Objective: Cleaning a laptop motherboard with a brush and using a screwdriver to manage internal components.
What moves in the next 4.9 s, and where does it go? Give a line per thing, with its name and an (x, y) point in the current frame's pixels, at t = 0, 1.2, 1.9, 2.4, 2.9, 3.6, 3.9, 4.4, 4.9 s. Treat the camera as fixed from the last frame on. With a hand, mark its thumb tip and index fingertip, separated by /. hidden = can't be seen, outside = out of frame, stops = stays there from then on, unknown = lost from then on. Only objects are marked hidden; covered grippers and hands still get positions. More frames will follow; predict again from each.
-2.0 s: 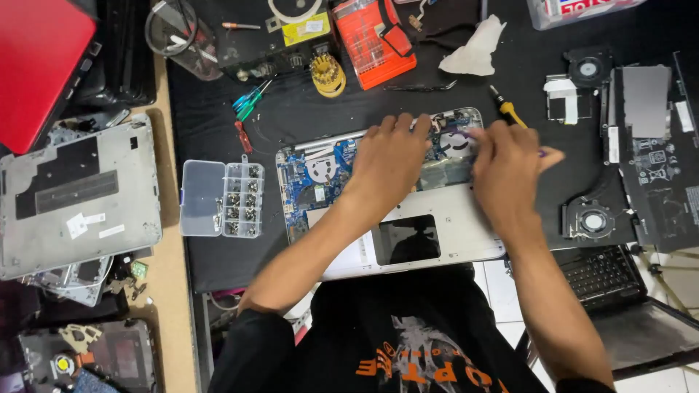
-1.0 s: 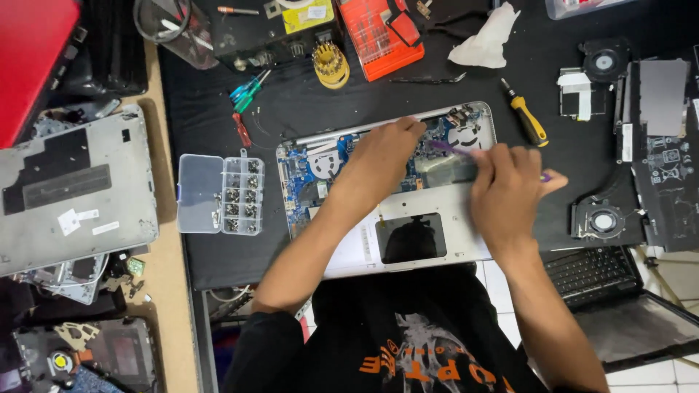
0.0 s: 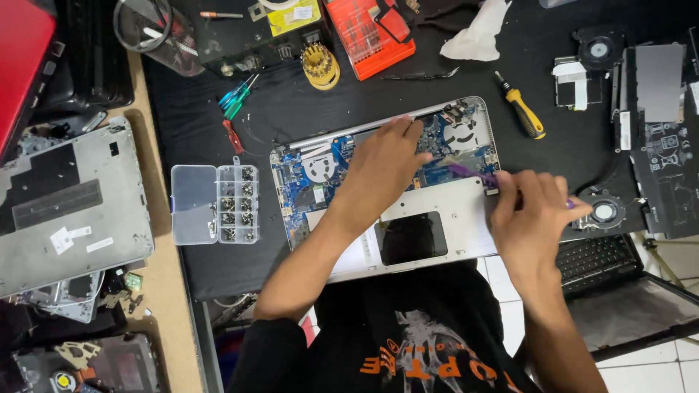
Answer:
purple toothbrush: (511, 187) (537, 195) (533, 186) (539, 170) (535, 164) (516, 141) (507, 139) stops
yellow and black screwdriver: (521, 108) (521, 108) (521, 108) (521, 108) (521, 108) (521, 108) (524, 106) (485, 139) (318, 154)
left hand: (431, 158)/(418, 128) (436, 174)/(419, 133) (482, 178)/(427, 126) (476, 171)/(429, 125) (477, 172)/(431, 123) (412, 160)/(410, 144) (378, 159)/(386, 153) (310, 133)/(317, 129) (304, 162)/(294, 154)
right hand: (504, 173)/(507, 201) (533, 182)/(537, 207) (527, 175)/(531, 202) (532, 157)/(533, 184) (529, 152)/(532, 176) (532, 152)/(537, 152) (529, 119)/(541, 109) (524, 120)/(519, 115) (320, 151)/(340, 128)

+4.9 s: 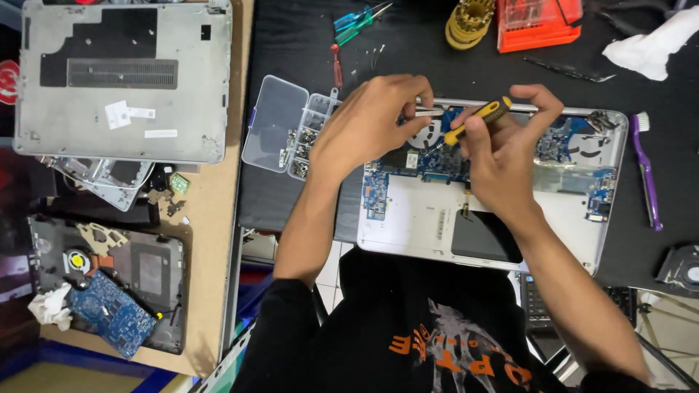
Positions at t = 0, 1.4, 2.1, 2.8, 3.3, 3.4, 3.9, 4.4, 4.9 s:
yellow and black screwdriver: (476, 119) (420, 148) hidden hidden hidden hidden hidden (475, 106) (511, 86)
left hand: (425, 122)/(423, 110) (402, 139)/(411, 120) (402, 141)/(408, 123) (385, 136)/(399, 130) (396, 144)/(406, 128) (396, 142)/(407, 127) (387, 135)/(402, 131) (428, 110)/(438, 114) (466, 93)/(460, 108)
right hand: (471, 116)/(505, 98) (402, 151)/(415, 148) (412, 145)/(418, 130) (434, 158)/(413, 152) (409, 157)/(422, 135) (415, 152)/(421, 125) (430, 155)/(402, 146) (476, 99)/(470, 95) (473, 106)/(484, 70)

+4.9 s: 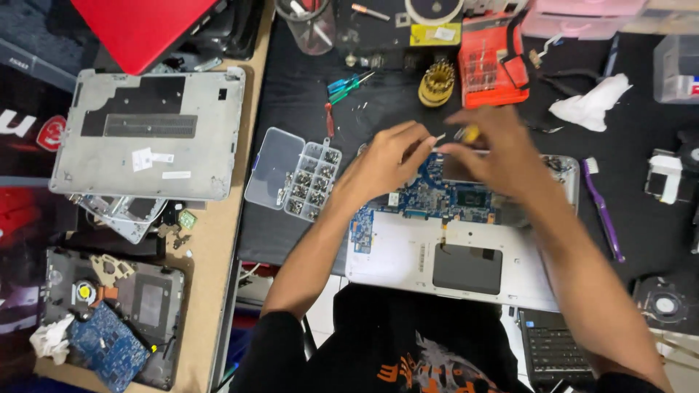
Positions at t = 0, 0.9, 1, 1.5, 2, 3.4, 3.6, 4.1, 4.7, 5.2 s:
yellow and black screwdriver: (471, 134) (454, 89) (452, 89) (490, 69) (482, 87) (479, 115) (463, 120) (436, 118) (431, 121) (426, 122)
round yellow screwdriver bit holder: (437, 84) (437, 84) (437, 84) (437, 84) (432, 86) (424, 94) stops
left hand: (432, 140)/(429, 152) (433, 140)/(430, 145) (434, 140)/(430, 145) (432, 143)/(425, 143) (425, 124)/(428, 103) (434, 125)/(435, 111) (421, 116)/(428, 104) (415, 112)/(408, 100) (409, 110)/(410, 101) (386, 97)/(397, 89)
right hand: (443, 151)/(448, 122) (442, 78)/(438, 75) (444, 83)/(439, 75) (475, 46)/(462, 47) (465, 77)/(451, 60) (440, 102)/(442, 100) (421, 115)/(422, 109) (412, 123)/(427, 114) (408, 125)/(425, 117) (405, 123)/(414, 121)

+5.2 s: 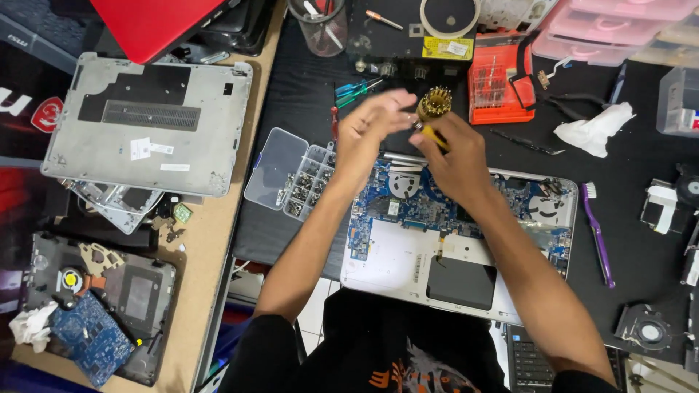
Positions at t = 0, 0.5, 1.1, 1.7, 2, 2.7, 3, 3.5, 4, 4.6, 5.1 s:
yellow and black screwdriver: (433, 134) (429, 148) (439, 141) (460, 125) (467, 131) (473, 122) (465, 126) (470, 121) (474, 116) (431, 159) (428, 165)
left hand: (396, 108)/(408, 101) (349, 95)/(378, 88) (420, 130)/(417, 123) (400, 119)/(406, 113) (402, 145)/(412, 153) (395, 148)/(414, 132) (396, 134)/(403, 127) (400, 143)/(410, 139) (370, 117)/(385, 98) (408, 147)/(415, 144) (385, 185)/(398, 165)
right hand: (411, 134)/(420, 133) (393, 156)/(403, 141) (416, 128)/(420, 126) (445, 113)/(439, 117) (452, 110)/(441, 127) (462, 105)/(455, 131) (446, 115)/(457, 140) (478, 107)/(462, 146) (485, 115)/(476, 114) (420, 166)/(417, 160) (414, 167)/(412, 171)

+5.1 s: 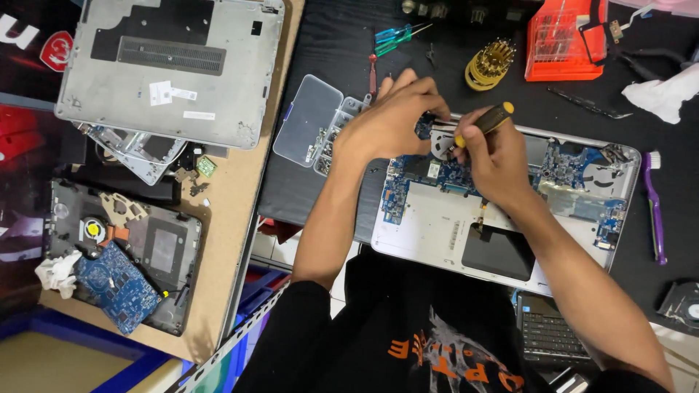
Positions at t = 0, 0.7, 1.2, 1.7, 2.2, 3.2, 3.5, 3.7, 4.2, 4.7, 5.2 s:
yellow and black screwdriver: (482, 123) (467, 134) (470, 135) (464, 141) hidden hidden hidden hidden hidden hidden hidden
left hand: (426, 145)/(443, 124) (426, 153)/(445, 127) (427, 154)/(447, 126) (426, 151)/(446, 127) (426, 151)/(444, 129) (426, 159)/(444, 131) (429, 155)/(442, 136) (426, 160)/(441, 131) (430, 162)/(444, 130) stops
right hand: (467, 124)/(460, 130) (443, 141)/(452, 140) (445, 141)/(452, 140) (442, 146)/(453, 142) (430, 153)/(450, 137) (463, 154)/(453, 161) (470, 162)/(417, 159) (465, 158)/(461, 171) (472, 161)/(450, 160) (469, 163)/(449, 165) (442, 165)/(463, 162)

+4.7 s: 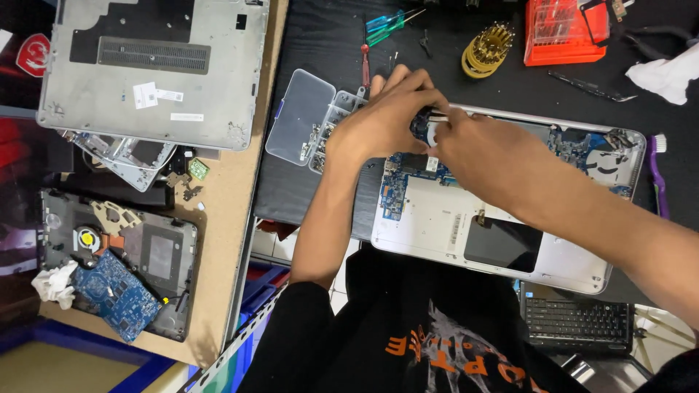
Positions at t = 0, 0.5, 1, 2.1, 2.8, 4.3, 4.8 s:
yellow and black screwdriver: hidden hidden (491, 90) (508, 151) (549, 91) (534, 81) (530, 78)
left hand: (426, 152)/(443, 118) (432, 153)/(443, 117) (457, 123)/(449, 108) (485, 118)/(462, 130) (497, 90)/(480, 95) (480, 84)/(488, 31) (478, 84)/(485, 31)
right hand: (471, 150)/(449, 153) (442, 154)/(464, 150) (486, 91)/(479, 76) (483, 119)/(486, 119) (508, 68)/(510, 57) (508, 55)/(513, 49) (506, 64)/(528, 35)

